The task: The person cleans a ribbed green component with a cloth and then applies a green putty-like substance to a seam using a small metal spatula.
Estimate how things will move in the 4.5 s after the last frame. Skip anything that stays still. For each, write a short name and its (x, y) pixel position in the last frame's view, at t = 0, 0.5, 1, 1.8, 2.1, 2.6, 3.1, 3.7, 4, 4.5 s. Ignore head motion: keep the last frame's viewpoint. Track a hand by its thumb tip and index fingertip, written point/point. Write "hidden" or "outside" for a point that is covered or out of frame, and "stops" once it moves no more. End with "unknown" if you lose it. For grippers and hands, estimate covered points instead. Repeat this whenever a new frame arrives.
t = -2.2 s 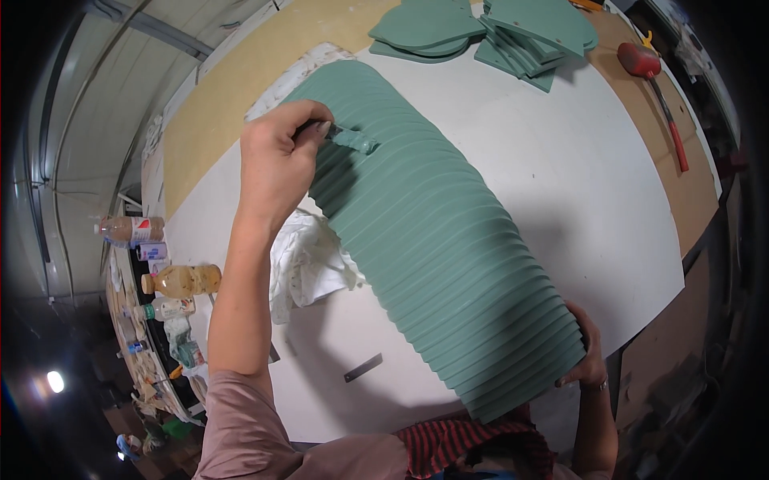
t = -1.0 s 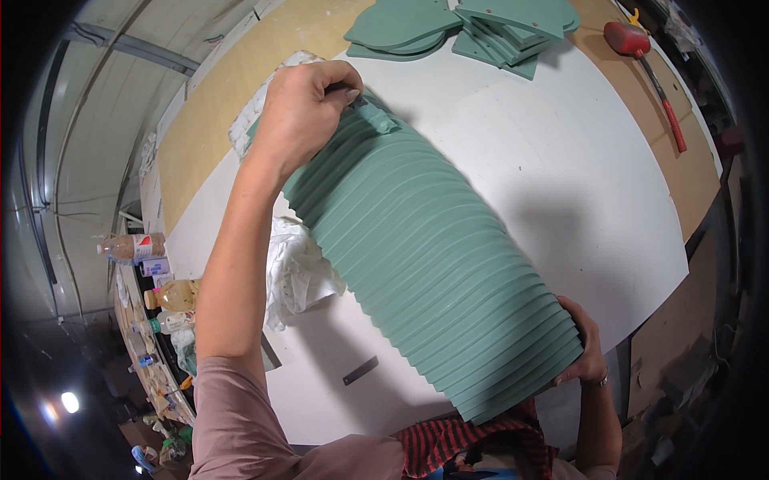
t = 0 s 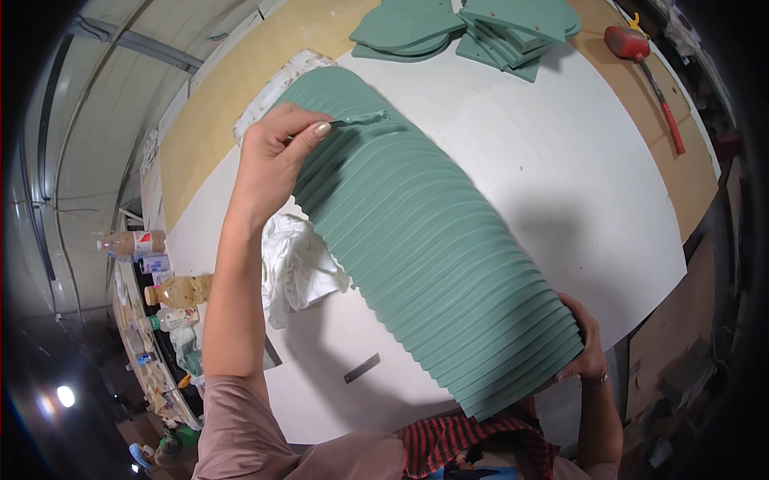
ribbed green stack of panels: (433, 246) (432, 246) (433, 249) (431, 236) (429, 228) (432, 223) (436, 222) (435, 226) (436, 231) (435, 235)
small metal spatula with green putty: (345, 120) (358, 127) (370, 118) (305, 234) (307, 257) (315, 268) (320, 266) (311, 266) (313, 278) (325, 282)
left hand: (325, 129)/(329, 124) (338, 126)/(340, 119) (344, 117)/(346, 109) (286, 247)/(293, 245) (288, 270)/(296, 266) (300, 281)/(306, 276) (306, 278)/(313, 270) (298, 281)/(302, 269) (298, 291)/(302, 279) (304, 297)/(310, 282)
right hand: (551, 384)/(555, 295) (551, 385)/(555, 295) (551, 384)/(554, 296) (556, 379)/(559, 291) (557, 378)/(560, 288) (559, 376)/(563, 284) (561, 375)/(563, 283) (559, 373)/(563, 282) (558, 374)/(562, 284) (557, 367)/(558, 278)

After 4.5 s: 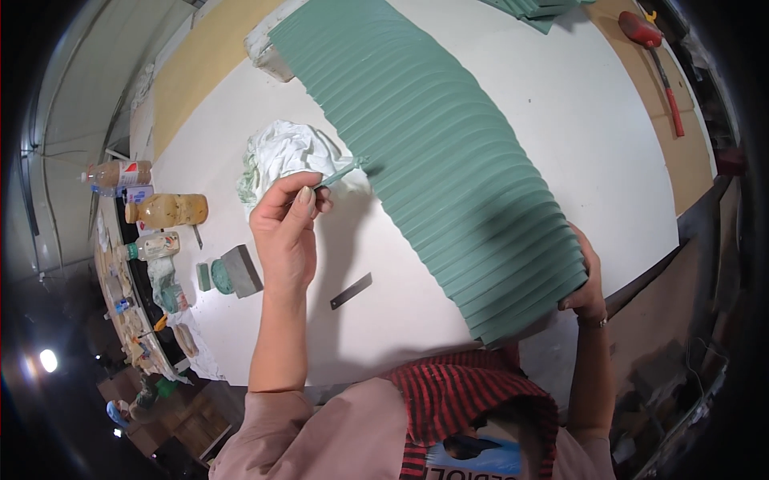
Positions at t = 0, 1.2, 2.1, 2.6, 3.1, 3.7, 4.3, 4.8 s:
ribbed green stack of panels: (442, 158) (458, 128) (461, 126) (460, 129) (451, 128) stops
small metal spatula with green putty: (332, 178) (287, 94) (284, 75) (301, 48) (300, 47) (315, 25) (293, 27) (268, 67)
left hand: (307, 191)/(315, 177) (277, 107)/(282, 110) (273, 89)/(277, 93) (286, 53)/(288, 61) (286, 52)/(288, 59) (302, 31)/(301, 37) (280, 34)/(282, 42) (259, 75)/(262, 81)
right hand: (559, 305)/(560, 221) (568, 311)/(573, 237) (577, 311)/(574, 245) (577, 309)/(573, 246) (573, 314)/(568, 244) (570, 310)/(569, 239) (569, 315)/(570, 241) (571, 309)/(570, 241)

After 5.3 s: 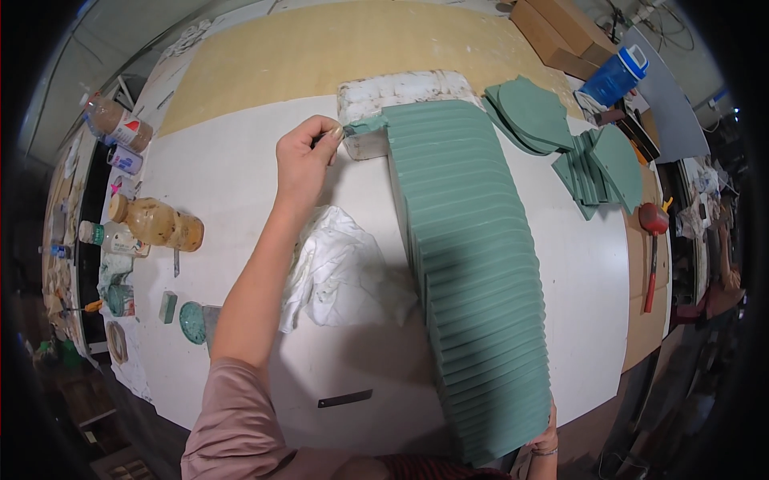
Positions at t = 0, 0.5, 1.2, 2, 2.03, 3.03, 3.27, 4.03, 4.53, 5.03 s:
ribbed green stack of panels: (472, 262) (473, 261) (469, 262) (464, 264) (463, 265) (466, 262) (466, 263) (459, 274) (454, 282) (455, 286)
small metal spatula with green putty: (353, 128) (360, 120) (382, 109) (383, 105) (377, 106) (392, 149) (393, 147) (383, 187) (426, 210) (430, 215)
left hand: (340, 134)/(343, 139) (346, 121)/(347, 129) (367, 103)/(363, 112) (368, 95)/(366, 104) (362, 100)/(360, 109) (376, 143)/(376, 148) (378, 144)/(379, 149) (365, 192)/(365, 179) (414, 194)/(420, 188) (419, 199)/(429, 195)

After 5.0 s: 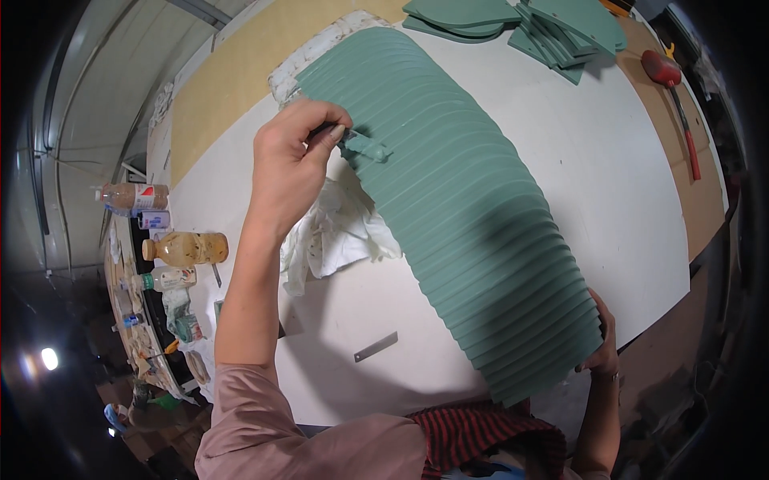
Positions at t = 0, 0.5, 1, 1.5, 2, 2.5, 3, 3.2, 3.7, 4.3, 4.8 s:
ribbed green stack of panels: (457, 204) (456, 206) (459, 211) (461, 216) (467, 229) (470, 237) stops
small metal spatula with green putty: (354, 140) (366, 131) (363, 139) (340, 214) (390, 190) (405, 169) (401, 165) (399, 164) (441, 157) (440, 153) (438, 141)
left hand: (338, 131)/(342, 124) (340, 119)/(349, 114) (348, 144)/(349, 123) (322, 223)/(322, 215) (370, 190)/(365, 192) (385, 168)/(379, 170) (382, 165)/(378, 172) (383, 163)/(378, 168) (421, 151)/(415, 153) (422, 146)/(415, 148) (421, 133)/(415, 138)

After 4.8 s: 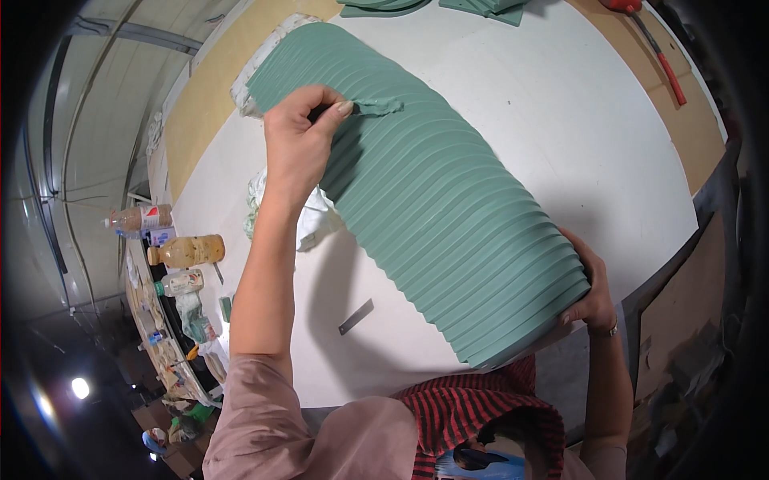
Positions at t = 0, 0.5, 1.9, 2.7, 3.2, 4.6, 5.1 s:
small metal spatula with green putty: (363, 107) (355, 89) (357, 102) (371, 107) (360, 114) (360, 103) (329, 88)
left hand: (344, 104)/(341, 109) (338, 92)/(339, 97) (341, 101)/(347, 84) (351, 106)/(358, 90) (335, 111)/(341, 110) (339, 96)/(338, 96) (302, 95)/(313, 92)

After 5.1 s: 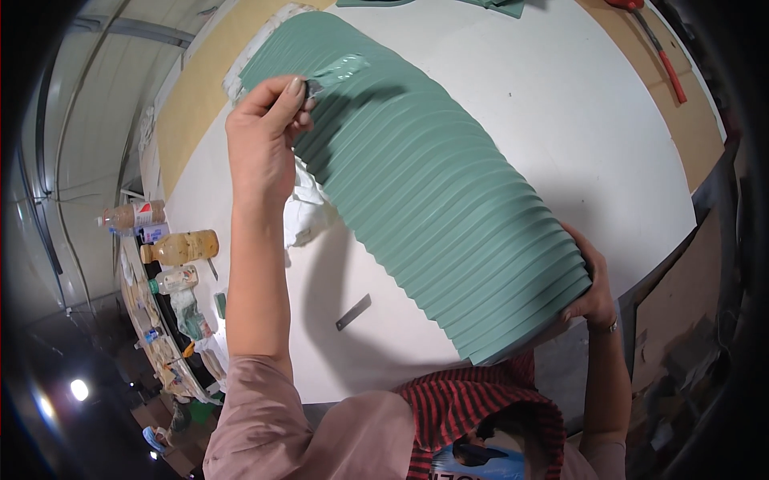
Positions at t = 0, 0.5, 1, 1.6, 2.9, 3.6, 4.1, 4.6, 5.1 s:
ribbed green stack of panels: (424, 188) (425, 187) (425, 191) (431, 192) (455, 217) (456, 222) (456, 225) (464, 224) (467, 226)
small metal spatula with green putty: (326, 78) (320, 207) (344, 240) (348, 229) (402, 335) (462, 352) (488, 325) (492, 318) (492, 314)
left hand: (298, 85)/(309, 83) (303, 212)/(302, 212) (330, 241)/(322, 246) (332, 230)/(326, 238) (389, 340)/(382, 342) (451, 364)/(444, 362) (467, 334)/(458, 339) (471, 325)/(466, 332) (469, 322)/(465, 328)
right hand: (558, 322)/(556, 224) (564, 316)/(559, 221) (563, 312)/(558, 216) (562, 313)/(557, 214) (553, 304)/(558, 209) (544, 304)/(553, 207) (540, 303)/(546, 207) stops

